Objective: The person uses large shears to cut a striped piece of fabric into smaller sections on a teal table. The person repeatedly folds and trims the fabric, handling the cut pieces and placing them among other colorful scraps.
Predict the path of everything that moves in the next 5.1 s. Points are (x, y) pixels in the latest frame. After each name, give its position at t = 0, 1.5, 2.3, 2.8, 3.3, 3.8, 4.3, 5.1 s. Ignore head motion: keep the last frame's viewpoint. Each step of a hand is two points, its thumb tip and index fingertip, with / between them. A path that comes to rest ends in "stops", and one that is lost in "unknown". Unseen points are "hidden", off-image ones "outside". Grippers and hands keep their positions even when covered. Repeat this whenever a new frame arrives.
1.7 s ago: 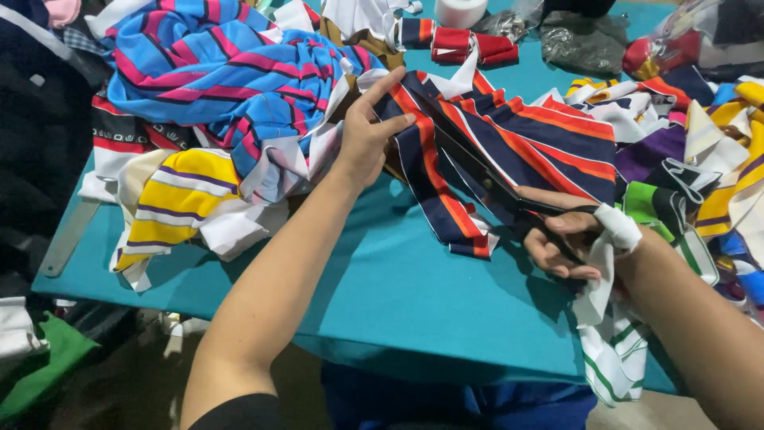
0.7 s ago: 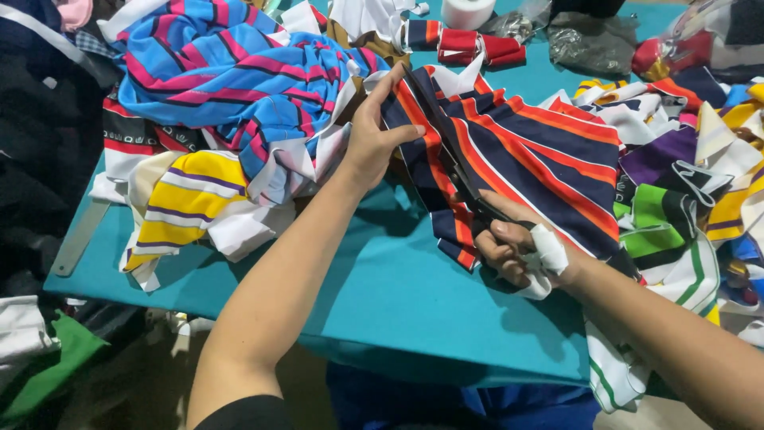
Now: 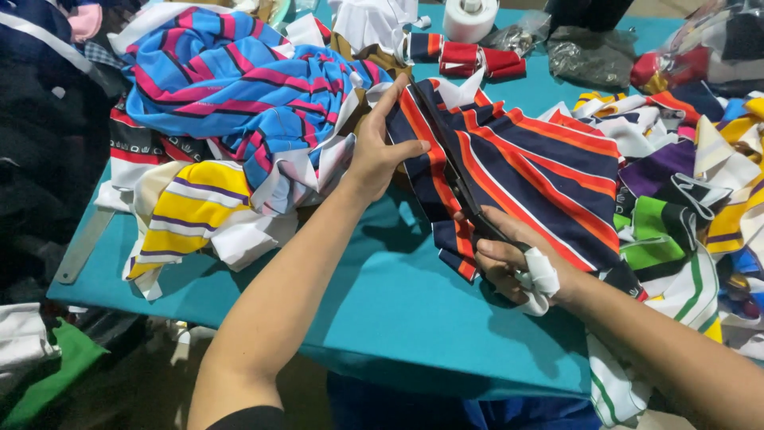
large black shears: (456, 185) (457, 188) (503, 186) (517, 124) (602, 111) (487, 178) (482, 190) (464, 193)
large navy and orange striped fabric: (531, 173) (528, 175) (528, 158) (502, 158) (511, 153) (541, 158) (540, 162) (537, 170)
navy and orange fabric strip: (434, 185) (435, 189) (437, 194) (443, 207) (441, 207) (434, 191) (432, 192) (439, 197)
left hand: (428, 139)/(405, 80) (437, 142)/(411, 80) (373, 104)/(379, 83) (430, 139)/(453, 119) (424, 137)/(444, 118) (399, 118)/(394, 81) (409, 122)/(402, 81) (432, 138)/(405, 83)
right hand: (483, 247)/(456, 223) (473, 253)/(453, 224) (532, 248)/(517, 187) (525, 187)/(537, 126) (547, 176)/(594, 121) (549, 240)/(491, 197) (545, 244)/(497, 205) (486, 256)/(465, 223)

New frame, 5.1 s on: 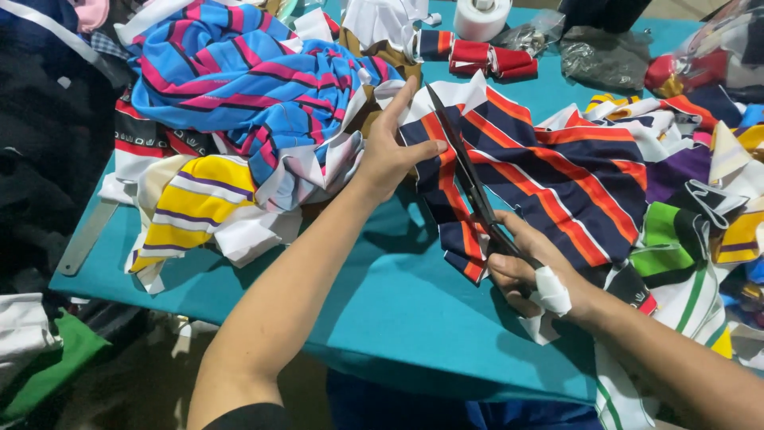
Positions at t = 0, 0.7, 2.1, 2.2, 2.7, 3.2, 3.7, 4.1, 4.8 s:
large black shears: (474, 195) (473, 191) (487, 187) (491, 185) (494, 180) (550, 143) (552, 155) stops
large navy and orange striped fabric: (549, 173) (550, 176) (563, 179) (563, 180) (568, 180) (570, 155) (568, 183) stops
navy and orange fabric strip: (448, 197) (446, 199) (455, 207) (455, 207) (460, 210) (456, 208) stops
left hand: (443, 137)/(417, 81) (449, 145)/(428, 84) (470, 186)/(453, 106) (474, 191)/(458, 110) (480, 197)/(464, 116) (457, 144)/(455, 100) (452, 157)/(466, 109) (444, 142)/(462, 118) (434, 152)/(465, 157)
right hand: (495, 259)/(474, 225) (488, 262)/(471, 228) (489, 252)/(481, 212) (496, 247)/(483, 211) (503, 239)/(479, 207) (543, 214)/(572, 137) (591, 208)/(609, 143) (576, 224)/(592, 190) (568, 223)/(577, 160)

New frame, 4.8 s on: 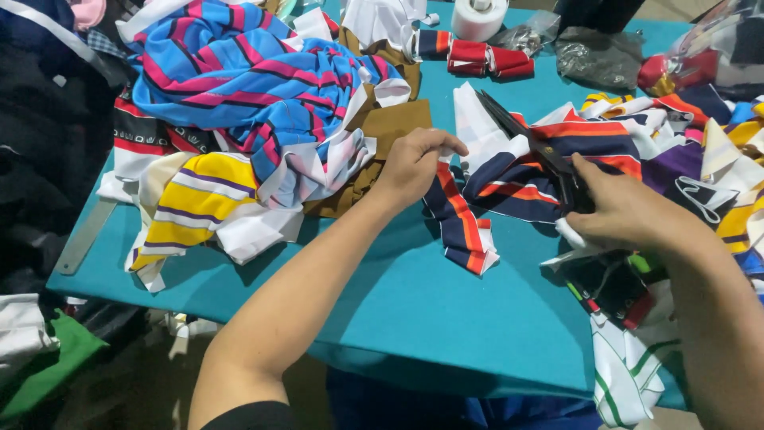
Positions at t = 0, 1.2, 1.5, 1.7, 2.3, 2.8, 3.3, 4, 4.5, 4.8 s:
large black shears: (547, 152) (491, 186) (495, 186) (493, 188) (493, 188) (490, 186) (496, 178) stops
left hand: (434, 150)/(465, 154) (428, 123)/(429, 96) (436, 122)/(431, 100) (438, 123)/(434, 110) (450, 131)/(446, 119) stops
right hand: (567, 217)/(574, 156) (523, 228)/(495, 198) (513, 238)/(483, 205) (508, 243)/(479, 211) (501, 247)/(480, 216) (485, 248)/(477, 218) (506, 244)/(493, 206) (501, 243)/(492, 207) (495, 249)/(494, 210) (496, 247)/(493, 208)

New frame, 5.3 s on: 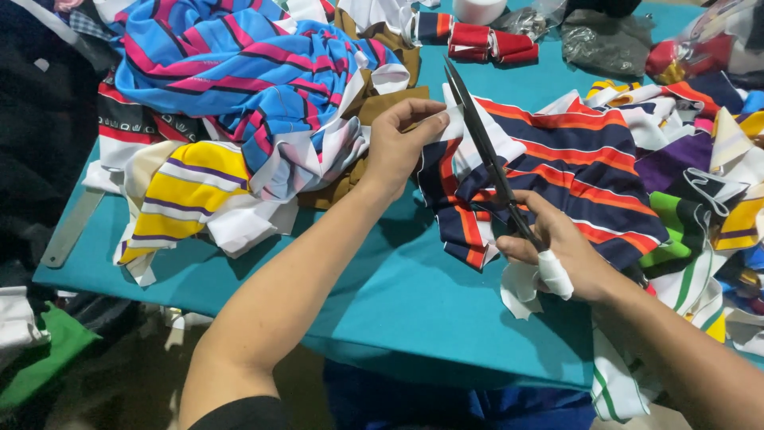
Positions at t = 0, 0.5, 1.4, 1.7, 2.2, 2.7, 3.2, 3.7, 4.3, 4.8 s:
large black shears: (497, 173) (496, 174) (502, 168) (538, 145) (551, 144) stops
navy and orange fabric strip: (450, 195) (450, 195) (451, 194) (450, 198) (463, 224) (460, 230) (474, 249) (570, 162) (524, 206) (520, 214)
left hand: (445, 117)/(442, 104) (447, 116)/(444, 104) (445, 117)/(442, 106) (446, 117)/(446, 112) (469, 168)/(474, 160) (472, 181)/(483, 176) (530, 206)/(542, 206) (562, 66)/(582, 67) (513, 212)/(535, 193) (516, 210)/(521, 199)
right hand: (498, 243)/(496, 200) (493, 243)/(493, 199) (497, 240)/(498, 194) (527, 219)/(557, 143) (661, 155)/(713, 132) (624, 195)/(634, 174) (622, 186)/(605, 156) (572, 223)/(538, 232) (550, 246)/(514, 217) (524, 242)/(514, 245)

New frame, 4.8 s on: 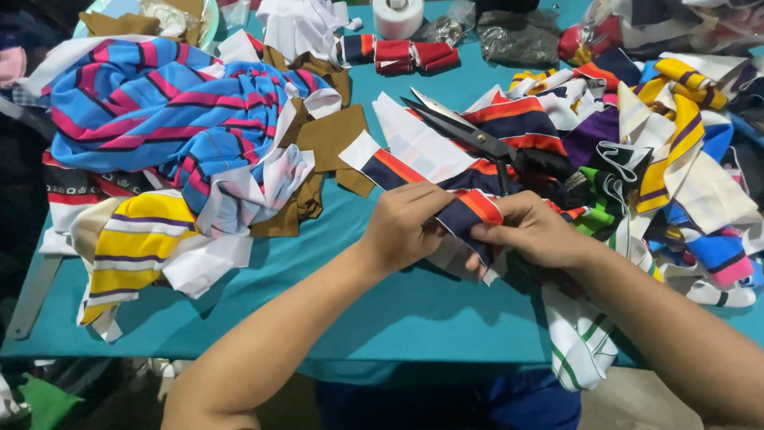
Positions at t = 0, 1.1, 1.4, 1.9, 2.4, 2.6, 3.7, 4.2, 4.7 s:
navy and orange fabric strip: (460, 213) (430, 196) (436, 199) (456, 214) (486, 237) (478, 231) (475, 239) (453, 234) (449, 244)
left hand: (456, 209)/(458, 198) (388, 139)/(397, 171) (382, 144)/(387, 180) (404, 199)/(431, 145) (492, 226)/(487, 202) (471, 201)/(444, 216) (482, 231)/(477, 198) (444, 216)/(442, 217) (474, 229)/(475, 183)
right hand: (468, 238)/(459, 243) (457, 243)/(450, 247) (449, 239)/(446, 239) (466, 216)/(453, 217) (472, 218)/(462, 223) (467, 215)/(460, 217) (469, 223)/(465, 227) (470, 226)/(465, 228) (475, 224)/(471, 225)

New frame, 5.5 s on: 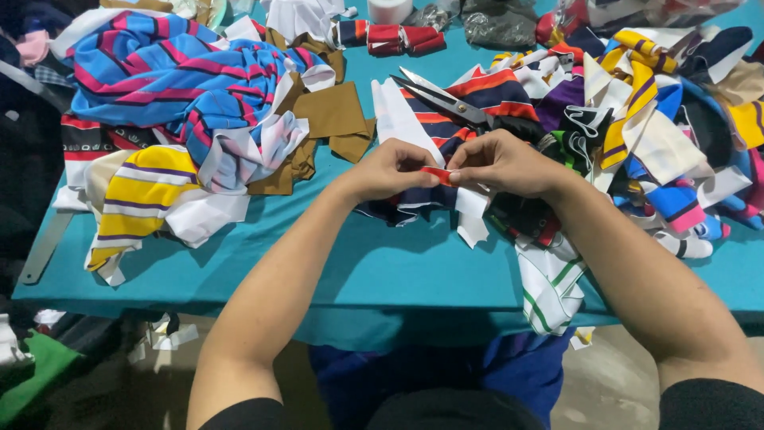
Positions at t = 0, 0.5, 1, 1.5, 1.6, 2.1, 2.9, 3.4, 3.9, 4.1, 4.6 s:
navy and orange fabric strip: (424, 193) (420, 193) (421, 192) (431, 202) (428, 206) (415, 195) (416, 195) (418, 193) (421, 193) (423, 192) (467, 148)
left hand: (443, 182)/(445, 182) (444, 171)/(447, 169) (442, 168)/(444, 171) (438, 155)/(443, 160) (446, 163)/(447, 164) (438, 138)/(439, 167) (438, 165)/(448, 159) (438, 144)/(441, 156) (441, 145)/(442, 153) (447, 149)/(446, 151) (445, 173)/(446, 171)
right hand: (447, 179)/(446, 182) (452, 174)/(448, 172) (456, 172)/(456, 173) (470, 178)/(465, 184) (463, 190)/(460, 192) (446, 150)/(446, 147) (446, 152)/(447, 150) (449, 151)/(449, 146) (455, 144)/(450, 143) (460, 136)/(452, 140) (547, 70)/(543, 75)

